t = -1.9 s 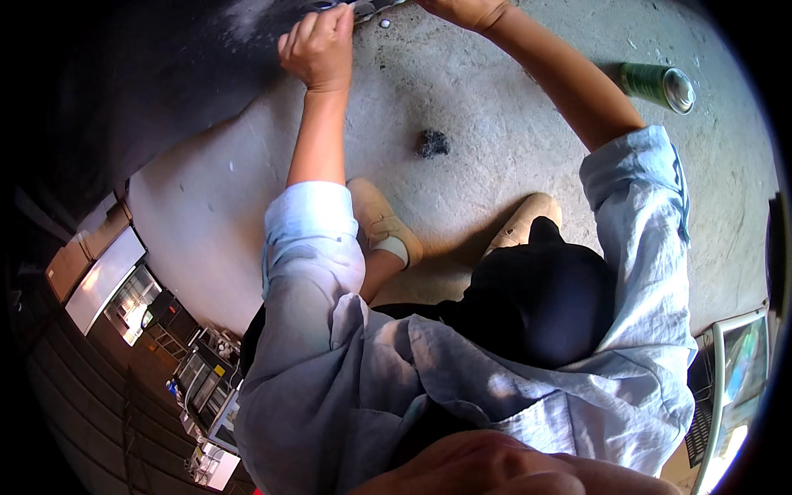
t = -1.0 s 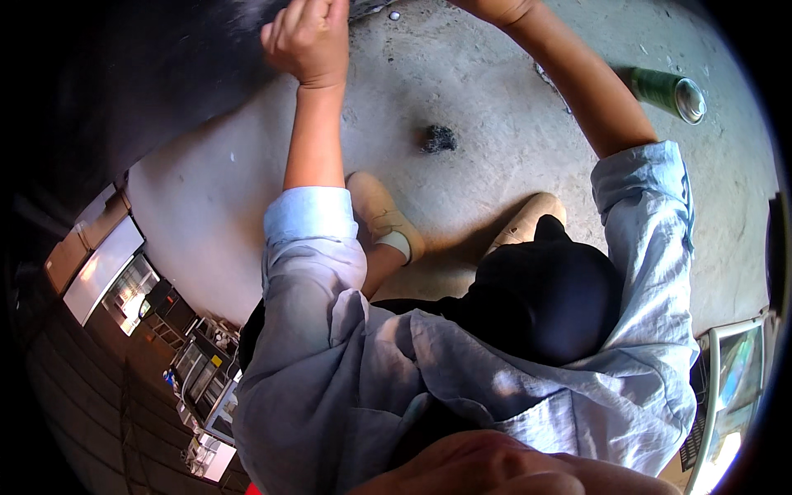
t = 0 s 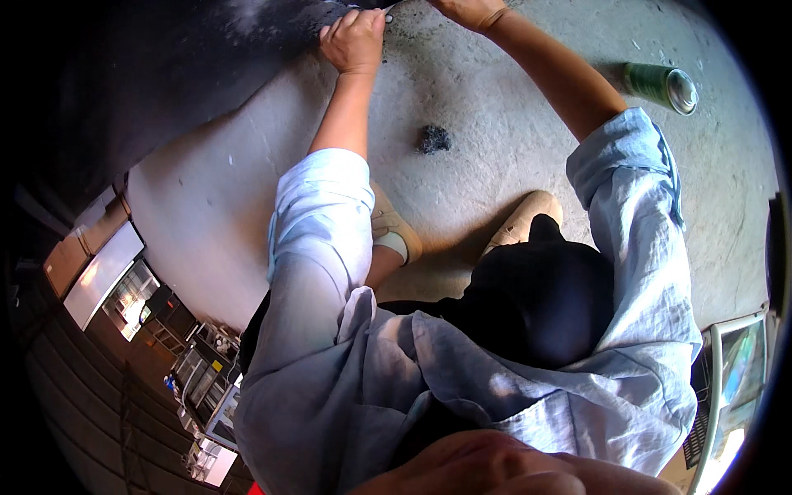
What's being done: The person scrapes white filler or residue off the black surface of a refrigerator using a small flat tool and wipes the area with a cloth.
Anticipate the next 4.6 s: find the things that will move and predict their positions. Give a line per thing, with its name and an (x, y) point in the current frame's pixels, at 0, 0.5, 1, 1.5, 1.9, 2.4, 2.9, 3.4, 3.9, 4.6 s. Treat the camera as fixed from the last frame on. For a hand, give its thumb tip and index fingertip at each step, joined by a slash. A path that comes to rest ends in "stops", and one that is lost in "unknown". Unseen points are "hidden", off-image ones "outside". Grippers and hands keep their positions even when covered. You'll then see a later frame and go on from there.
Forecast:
thin flat scraper blade: (398, 5) (414, 29) (370, 65) (321, 57) (198, 48) (104, 41) (132, 43) (92, 70) (140, 38) (143, 34)
left hand: (380, 14)/(375, 17) (393, 39)/(387, 37) (336, 81)/(335, 77) (290, 78)/(288, 73) (169, 72)/(169, 72) (93, 68)/(83, 77) (128, 67)/(115, 72) (88, 87)/(85, 92) (135, 54)/(132, 56) (136, 49)/(135, 50)
right hand: outside (441, 16)/(448, 17) (410, 45)/(407, 45) (368, 46)/(364, 39) (236, 9)/(233, 7) unknown

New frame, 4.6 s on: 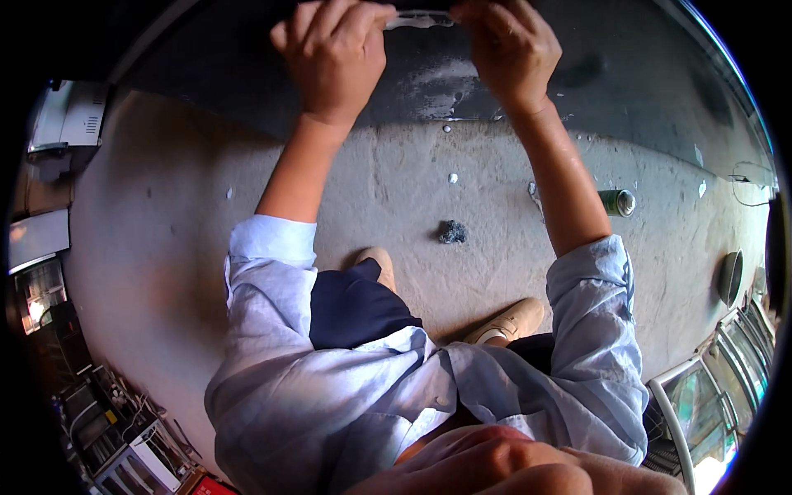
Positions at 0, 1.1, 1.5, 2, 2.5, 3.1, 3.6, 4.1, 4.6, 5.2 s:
thin flat scraper blade: (422, 15) (424, 22) (421, 27) (428, 26) (447, 38) (456, 52) hidden hidden hidden hidden
left hand: (381, 11)/(387, 12) (384, 20)/(389, 22) (387, 25)/(390, 29) (395, 26)/(397, 28) (407, 34)/(417, 39) (418, 46)/(430, 48) outside (345, 10)/(348, 5) (349, 5)/(350, 1) outside
right hand: (476, 8)/(470, 8) (467, 26)/(469, 26) (464, 35)/(469, 36) (474, 34)/(477, 36) (485, 41)/(487, 40) (489, 49)/(486, 49) outside outside outside outside

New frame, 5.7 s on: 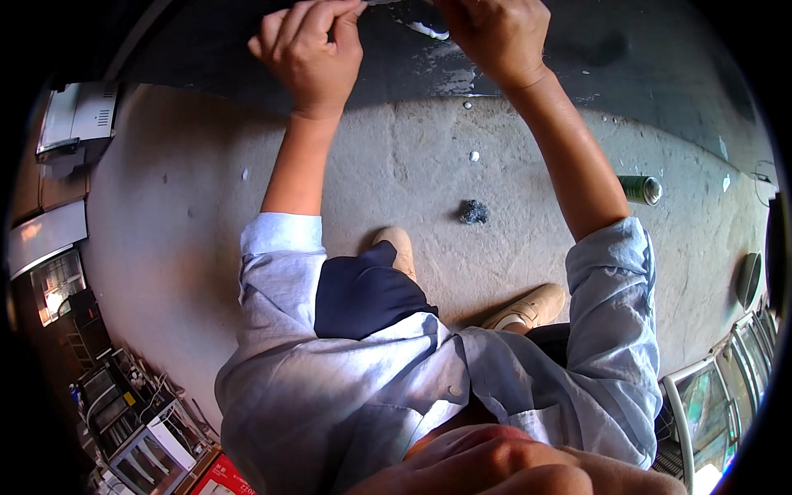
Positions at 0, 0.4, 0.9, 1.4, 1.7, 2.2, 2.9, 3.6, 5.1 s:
thin flat scraper blade: (396, 2) (395, 7) (409, 8) (422, 10) (430, 11) (410, 26) (430, 33) (447, 40) (513, 53)
left hand: (358, 4)/(352, 7) (360, 7)/(356, 10) outside outside/(378, 2) (392, 8)/(392, 12) (376, 28)/(375, 33) (385, 28)/(389, 31) (407, 41)/(416, 43) (489, 37)/(491, 36)
right hand: outside (443, 0)/(446, 1) outside outside (474, 9)/(478, 11) (445, 19)/(456, 17) (459, 24)/(469, 21) (480, 41)/(483, 36) (543, 49)/(552, 50)

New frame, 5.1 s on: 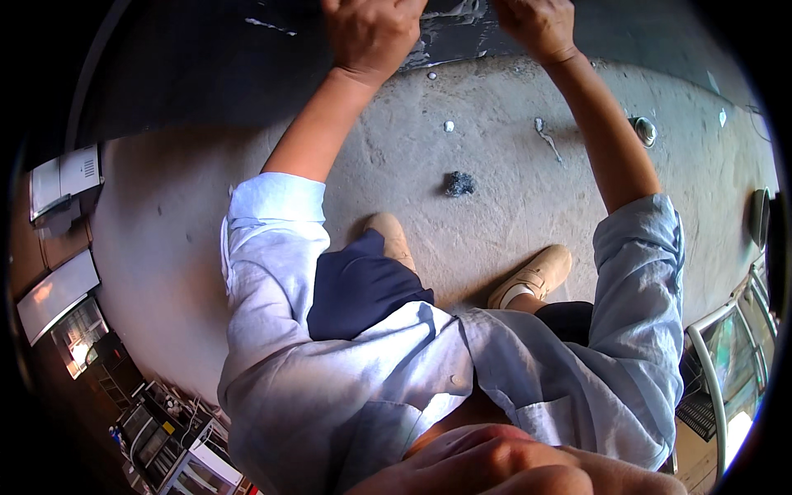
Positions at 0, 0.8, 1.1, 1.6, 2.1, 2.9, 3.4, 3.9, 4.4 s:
thin flat scraper blade: (455, 7) (472, 9) (492, 9) hidden hidden (458, 25) (433, 17) (422, 19) (430, 24)
left hand: outside (438, 3)/(444, 3) (469, 2)/(471, 3) (454, 5)/(457, 6) (462, 2)/(463, 1) outside (387, 7)/(410, 5) (376, 13)/(397, 12) (387, 11)/(403, 11)
right hand: outside (499, 11)/(511, 9) (507, 18)/(513, 17) (489, 22)/(494, 24) (493, 19)/(498, 22) (489, 15)/(491, 19) (461, 16)/(467, 17) (454, 16)/(462, 17) (457, 13)/(468, 13)

